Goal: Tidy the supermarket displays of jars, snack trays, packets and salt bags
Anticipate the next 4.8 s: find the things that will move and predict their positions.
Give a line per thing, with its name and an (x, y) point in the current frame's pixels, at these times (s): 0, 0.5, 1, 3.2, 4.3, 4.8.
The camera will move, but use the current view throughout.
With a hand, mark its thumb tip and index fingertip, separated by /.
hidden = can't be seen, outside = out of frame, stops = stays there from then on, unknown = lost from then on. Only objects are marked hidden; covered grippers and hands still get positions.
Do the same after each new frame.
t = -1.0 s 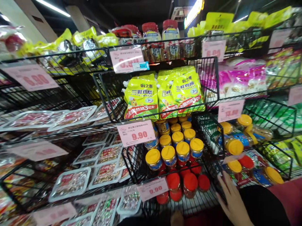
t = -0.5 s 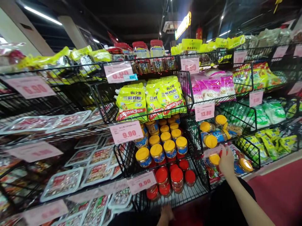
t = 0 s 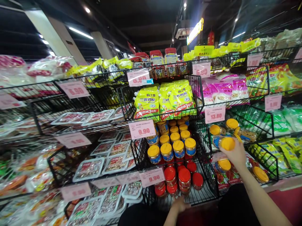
yellow-lidded jar with blue label: (225, 143) (196, 172) (149, 146) (161, 131) stops
yellow-lidded jar with blue label: (230, 140) (230, 140) (230, 140) (230, 140) (230, 140) (226, 134)
right hand: (220, 147)/(231, 139) (212, 185)/(215, 167) (233, 195)/(237, 187) (234, 194)/(237, 187) (229, 136)/(238, 138) (220, 136)/(234, 128)

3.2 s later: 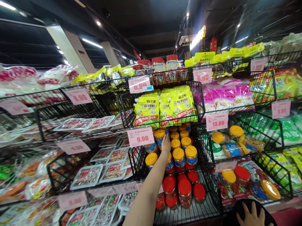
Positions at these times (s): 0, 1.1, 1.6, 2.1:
yellow-lidded jar with blue label: (235, 150) (235, 150) (229, 143) (165, 155)
left hand: (170, 144)/(173, 136) (184, 224)/(190, 208) (185, 220)/(190, 207) outside/(183, 217)
right hand: (240, 213)/(244, 203) (233, 145)/(242, 147) (223, 146)/(237, 138) (161, 155)/(169, 138)

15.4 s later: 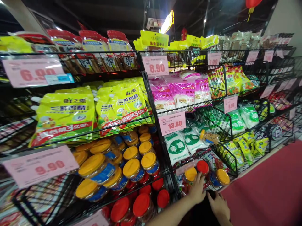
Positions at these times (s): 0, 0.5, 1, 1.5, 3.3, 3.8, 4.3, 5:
yellow-lidded jar with blue label: (190, 177) (191, 180) (152, 176) (127, 145) (124, 142) stops
yellow-lidded jar with blue label: (209, 137) (209, 137) (209, 137) (209, 137) hidden (207, 151) (124, 156) (128, 160)
left hand: (207, 194)/(206, 177) (196, 185)/(200, 175) (149, 180)/(140, 157) (135, 141)/(122, 138) unknown

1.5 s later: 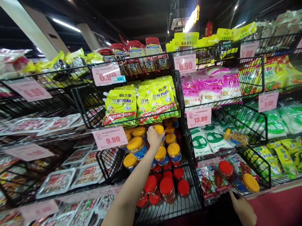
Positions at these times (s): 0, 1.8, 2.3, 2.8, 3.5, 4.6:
yellow-lidded jar with blue label: (236, 137) hidden (236, 148) (157, 141) (158, 146) (156, 145)

